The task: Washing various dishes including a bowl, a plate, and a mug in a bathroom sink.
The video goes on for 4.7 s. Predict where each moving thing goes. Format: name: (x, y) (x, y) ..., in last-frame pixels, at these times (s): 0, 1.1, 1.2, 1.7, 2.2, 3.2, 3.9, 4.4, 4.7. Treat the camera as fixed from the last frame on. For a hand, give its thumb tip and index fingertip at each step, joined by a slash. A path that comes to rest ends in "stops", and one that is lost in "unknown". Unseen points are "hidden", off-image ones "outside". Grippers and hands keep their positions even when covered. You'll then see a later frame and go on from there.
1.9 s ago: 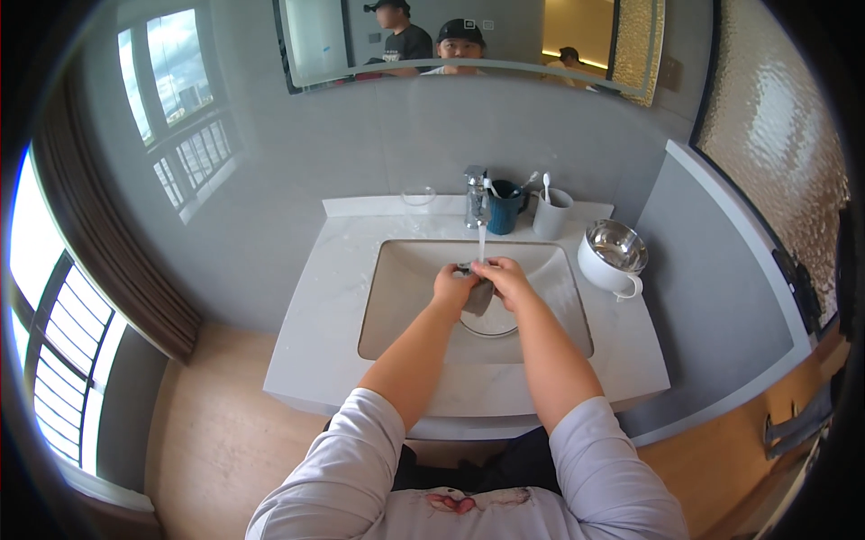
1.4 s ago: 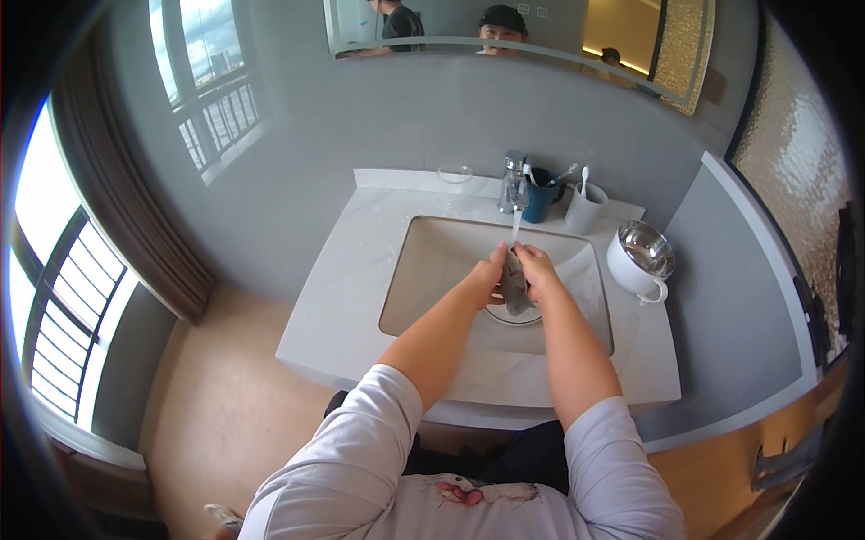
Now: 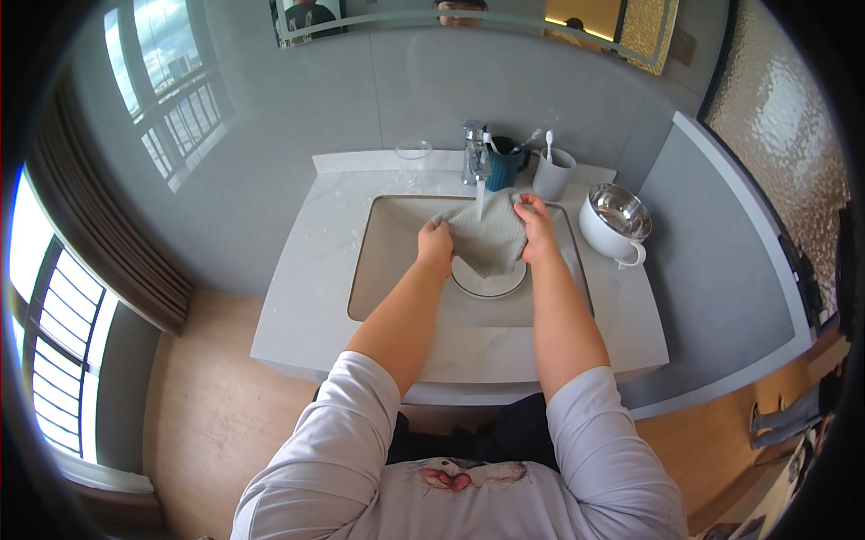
gray dishcloth: (485, 235) (481, 271) (489, 271) (489, 275) (472, 262) (489, 289) (471, 280) (464, 238) (466, 255)
shallow white bowl with dark rim: (488, 274) (488, 274) (491, 268) (491, 272) (480, 255) (478, 265) (480, 261) (485, 269) (476, 246)
left hand: (446, 219)/(448, 218) (455, 269)/(457, 274) (458, 273)/(461, 276) (464, 254)/(464, 259) (448, 233)/(448, 234) (446, 227)/(448, 239) (445, 224)/(445, 237) (455, 229)/(460, 239) (448, 228)/(446, 232)
right hand: (514, 204)/(519, 199) (482, 261)/(479, 258) (486, 271)/(483, 265) (479, 260)/(482, 261) (462, 259)/(455, 260) (481, 282)/(478, 283) (467, 277)/(465, 281) (470, 241)/(465, 238) (463, 265)/(457, 265)

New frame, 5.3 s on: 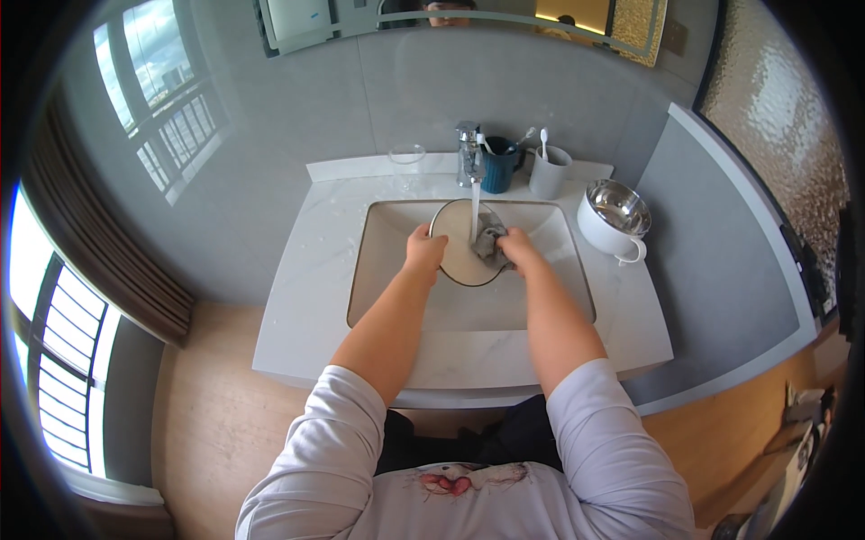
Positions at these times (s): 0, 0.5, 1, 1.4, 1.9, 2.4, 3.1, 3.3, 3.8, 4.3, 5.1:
shallow white bowl with dark rim: (469, 243) (483, 236) (473, 245) (465, 238) (472, 252) (475, 262) (471, 244) (477, 249) (478, 265) (477, 252) (473, 252)
left hand: (445, 235)/(442, 229) (454, 252)/(462, 228) (449, 252)/(450, 241) (449, 252)/(440, 234) (442, 250)/(441, 240) (438, 252)/(444, 231) (451, 254)/(447, 240) (454, 260)/(445, 240) (450, 263)/(456, 244) (451, 262)/(444, 234) (445, 249)/(439, 229)

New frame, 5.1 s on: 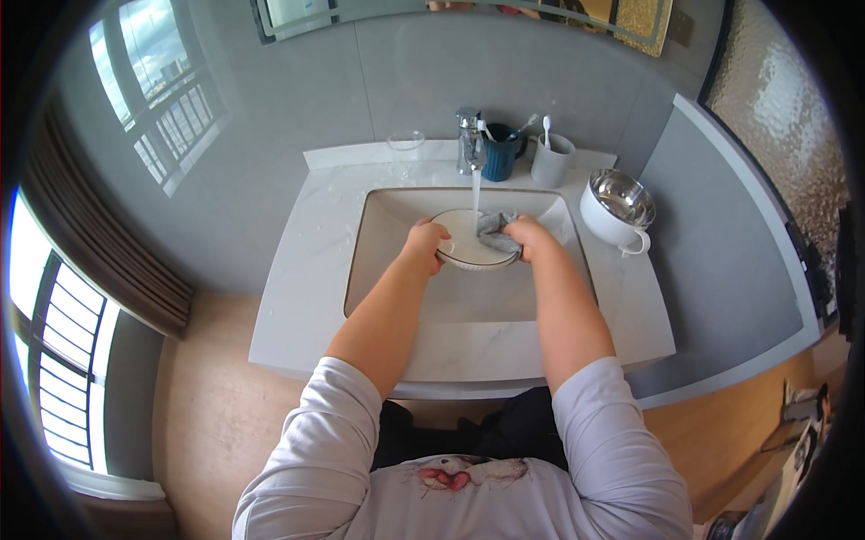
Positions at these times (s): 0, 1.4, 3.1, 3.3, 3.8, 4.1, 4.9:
shallow white bowl with dark rim: (476, 239) (481, 250) (472, 238) (465, 235) (483, 267) (477, 235) (481, 266)
left hand: (448, 236)/(442, 216) (450, 248)/(452, 226) (446, 236)/(446, 216) (441, 238)/(433, 212) (456, 257)/(473, 236) (449, 239)/(451, 220) (454, 257)/(473, 234)
right hand: (498, 229)/(494, 224) (499, 238)/(495, 232) (493, 227)/(489, 222) (490, 227)/(486, 222) (490, 246)/(485, 242) (497, 227)/(494, 222) (490, 244)/(485, 241)

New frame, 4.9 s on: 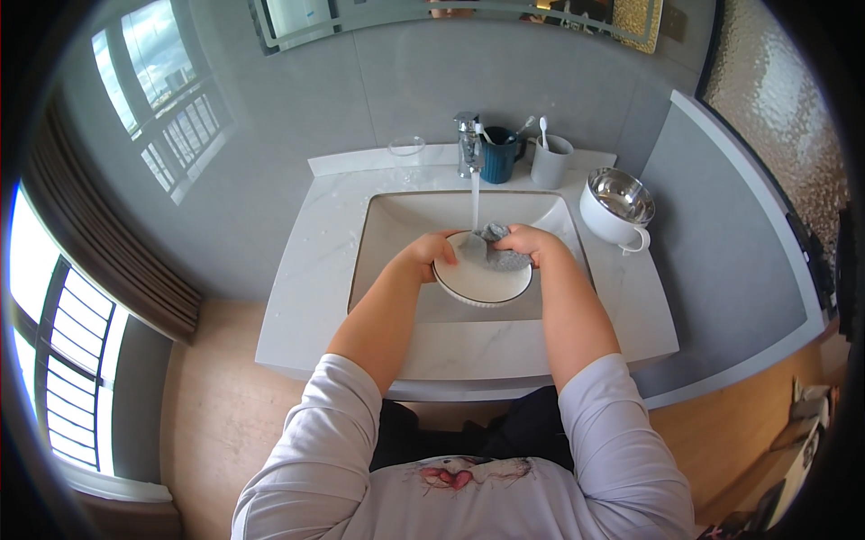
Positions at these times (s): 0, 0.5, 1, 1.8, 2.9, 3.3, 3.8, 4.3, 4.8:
gray dishcloth: (495, 250) (484, 223) (487, 229) (538, 228) (527, 237) (524, 241) (521, 253) (514, 260) (517, 251)
shallow white bowl with dark rim: (482, 269) (476, 246) (494, 248) (485, 216) (315, 218) stops
clear glass cup: (407, 157) (407, 157) (407, 157) (407, 157) (407, 157) (407, 157) (407, 157) (402, 158) (457, 232)
left hand: (455, 260)/(473, 238) (455, 246)/(448, 234) (471, 246)/(467, 241) (435, 218)/(438, 209) (297, 236)/(303, 233) (293, 239)/(305, 243) (322, 202)/(316, 191) (420, 166)/(404, 164) (465, 200)/(456, 217)
right hand: (491, 247)/(486, 244) (497, 214)/(499, 207) (509, 226)/(489, 210) (537, 203)/(526, 202) (525, 219)/(517, 217) (520, 223)/(513, 219) (520, 239)/(510, 231) (511, 246)/(499, 239) (522, 233)/(517, 226)

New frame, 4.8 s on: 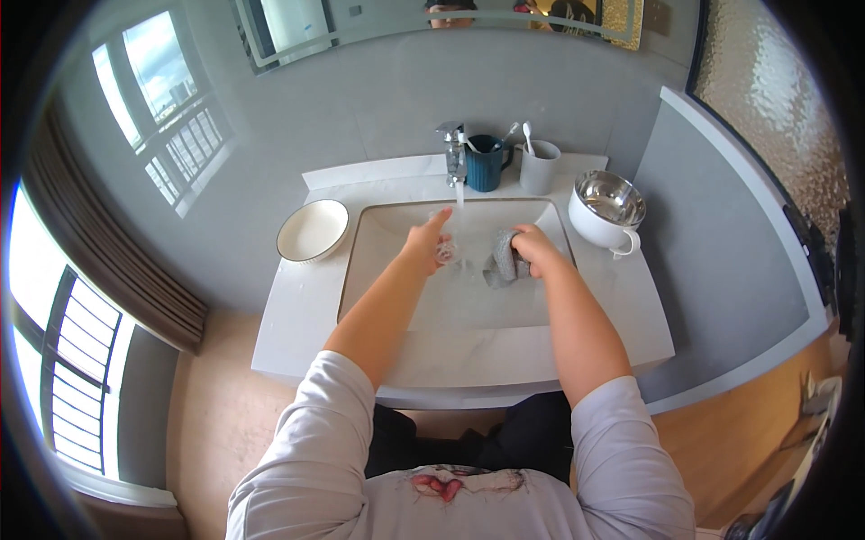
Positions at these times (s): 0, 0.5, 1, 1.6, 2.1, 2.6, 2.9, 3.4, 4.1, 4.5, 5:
gray dishcloth: (506, 259) (492, 240) (463, 231) (460, 232) (485, 230) (459, 226) (488, 235) (481, 233) (484, 230) (464, 221) (456, 230)
clear glass cup: (443, 243) (456, 233) (450, 233) (453, 232) (474, 228) (454, 234) (469, 226) (463, 228) (471, 221) (458, 233) (450, 239)
left hand: (450, 210)/(443, 227) (446, 207)/(460, 219) (445, 207)/(449, 208) (439, 209)/(459, 224) (459, 211)/(460, 214) (441, 217)/(451, 227) (474, 222)/(465, 206) (472, 222)/(461, 216) (476, 221)/(460, 207) (449, 216)/(454, 228) (448, 221)/(459, 234)
right hand: (509, 241)/(504, 234) (495, 235)/(490, 209) (466, 219)/(465, 196) (454, 228)/(466, 210) (489, 209)/(473, 222) (453, 230)/(455, 208) (491, 214)/(481, 229) (475, 206)/(477, 211) (482, 205)/(476, 219) (458, 210)/(463, 202) (454, 220)/(457, 202)

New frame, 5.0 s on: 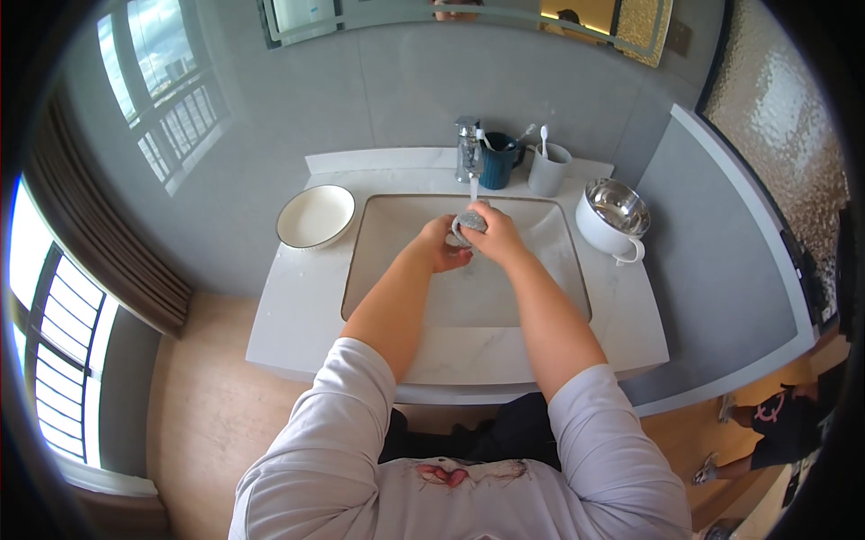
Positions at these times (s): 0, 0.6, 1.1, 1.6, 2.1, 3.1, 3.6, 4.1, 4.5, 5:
gray dishcloth: (468, 225) (491, 227) (491, 228) (492, 233) (493, 234) (491, 243) (480, 229) stops
left hand: (458, 216)/(468, 229) (450, 206)/(466, 216) (447, 210)/(455, 222) (447, 212)/(452, 226) (449, 215)/(451, 229) (459, 219)/(456, 235) (439, 209)/(449, 227) (446, 215)/(456, 234) (439, 215)/(442, 231) (440, 218)/(439, 229)
right hand: (467, 215)/(471, 198) (486, 210)/(473, 202) (487, 222)/(479, 212) (490, 233)/(480, 218) (488, 234)/(479, 222) (491, 248)/(476, 228) (474, 232)/(469, 205) stops

